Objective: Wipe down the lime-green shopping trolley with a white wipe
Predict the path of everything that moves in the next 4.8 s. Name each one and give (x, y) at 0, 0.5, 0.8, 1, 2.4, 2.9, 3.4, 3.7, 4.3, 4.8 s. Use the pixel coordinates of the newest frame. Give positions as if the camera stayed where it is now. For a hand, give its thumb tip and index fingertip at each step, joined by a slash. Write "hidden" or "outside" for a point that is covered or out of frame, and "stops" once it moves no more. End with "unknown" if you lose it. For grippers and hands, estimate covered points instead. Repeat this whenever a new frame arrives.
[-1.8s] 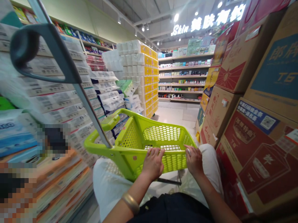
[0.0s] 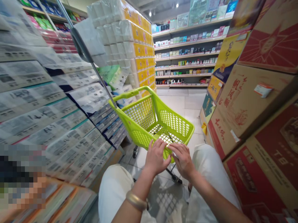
lime-green shopping trolley: (154, 122) (153, 121) (152, 119) (152, 118) (157, 105) (162, 104) (164, 103) stops
white wipe: (173, 154) (172, 148) (163, 148) (176, 137) (166, 121) (169, 119) (171, 119) (168, 120) (165, 122) (172, 118)
left hand: (169, 156)/(169, 146) (155, 149)/(157, 147) (151, 145)/(153, 143) (151, 142)/(153, 140) (151, 120)/(154, 119) (155, 118)/(158, 117) (157, 117)/(159, 115) (158, 116)/(160, 115) stops
right hand: (173, 153)/(168, 146) (170, 147)/(165, 140) (166, 146)/(161, 141) (174, 137)/(170, 133) (165, 120)/(163, 118) (168, 118)/(166, 116) (169, 117)/(167, 116) (167, 118)/(165, 116) (164, 120)/(162, 118) (170, 117)/(169, 114)

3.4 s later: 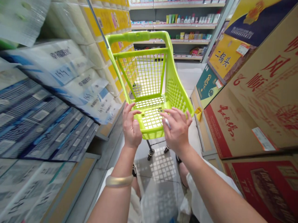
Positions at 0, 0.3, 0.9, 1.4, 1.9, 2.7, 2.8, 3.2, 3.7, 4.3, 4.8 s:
lime-green shopping trolley: (150, 87) (152, 86) (153, 87) (154, 87) (156, 85) (157, 84) (158, 84) (157, 84) stops
white wipe: (167, 123) (162, 125) (156, 130) (168, 121) (169, 119) (158, 122) (148, 131) (168, 119) (175, 115) (162, 123) (165, 120)
left hand: (136, 120)/(142, 115) (138, 118)/(144, 114) (139, 118)/(145, 114) (142, 117)/(147, 113) (144, 116)/(146, 109) (140, 113)/(141, 103) stops
right hand: (163, 120)/(159, 115) (158, 123)/(154, 117) (153, 127)/(149, 122) (165, 118)/(162, 111) (164, 122)/(157, 118) (157, 124)/(150, 118) (147, 132)/(142, 124) (166, 120)/(162, 114) (172, 115)/(168, 109) (160, 122)/(156, 117) (163, 119)/(159, 115)

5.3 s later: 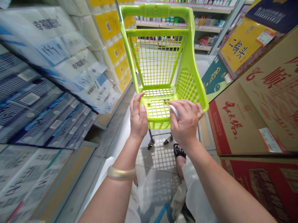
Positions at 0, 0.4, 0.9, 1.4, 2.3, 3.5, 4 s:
lime-green shopping trolley: (162, 70) (162, 70) (162, 70) (161, 71) (152, 71) (128, 77) (127, 82)
white wipe: (174, 111) (182, 108) (158, 120) (198, 102) (175, 115) (153, 119) (152, 114)
left hand: (143, 105)/(145, 94) (144, 105)/(146, 94) (143, 104)/(145, 94) (148, 107)/(149, 95) (164, 117)/(166, 116) (130, 126)/(132, 134) (119, 127)/(122, 138)
right hand: (171, 109)/(167, 105) (178, 106)/(175, 101) (156, 118)/(152, 113) (195, 99)/(191, 97) (170, 113)/(163, 106) (149, 118)/(142, 113) (146, 118)/(139, 115)

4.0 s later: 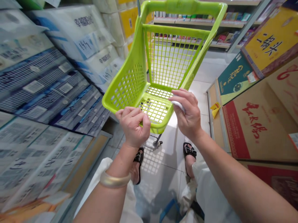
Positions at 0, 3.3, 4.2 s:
lime-green shopping trolley: (157, 73) (159, 70) (164, 72)
white wipe: (178, 105) (170, 99) (171, 101)
left hand: (146, 115)/(147, 126) (136, 108)/(112, 90) (131, 112)/(119, 93)
right hand: (172, 108)/(165, 105) (164, 100)/(159, 96) (165, 101)/(160, 97)

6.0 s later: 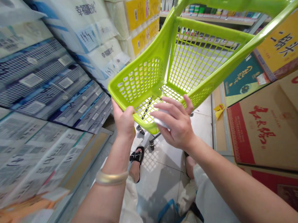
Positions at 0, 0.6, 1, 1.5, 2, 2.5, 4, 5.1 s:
white wipe: (161, 123) (180, 105) (170, 114) (166, 117) (168, 117) (170, 115) (176, 110) (175, 112)
right hand: (159, 120)/(152, 116) (174, 104)/(168, 99) (166, 112)/(160, 107) (162, 115)/(156, 111) (163, 114)/(158, 110) (165, 113)/(159, 108) (170, 109)/(164, 105) (169, 111)/(163, 106)

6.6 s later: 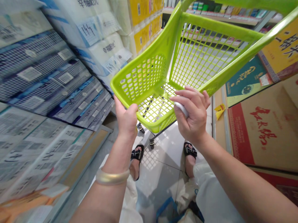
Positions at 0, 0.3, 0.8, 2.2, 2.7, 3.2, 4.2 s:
white wipe: (181, 109) (165, 123) (167, 122) (166, 122) (172, 117) (171, 119) (170, 121)
right hand: (176, 108)/(169, 102) (162, 120)/(155, 116) (163, 119)/(156, 115) (163, 120)/(157, 115) (167, 115)/(161, 110) (166, 116)/(160, 111) (165, 119)/(158, 114)

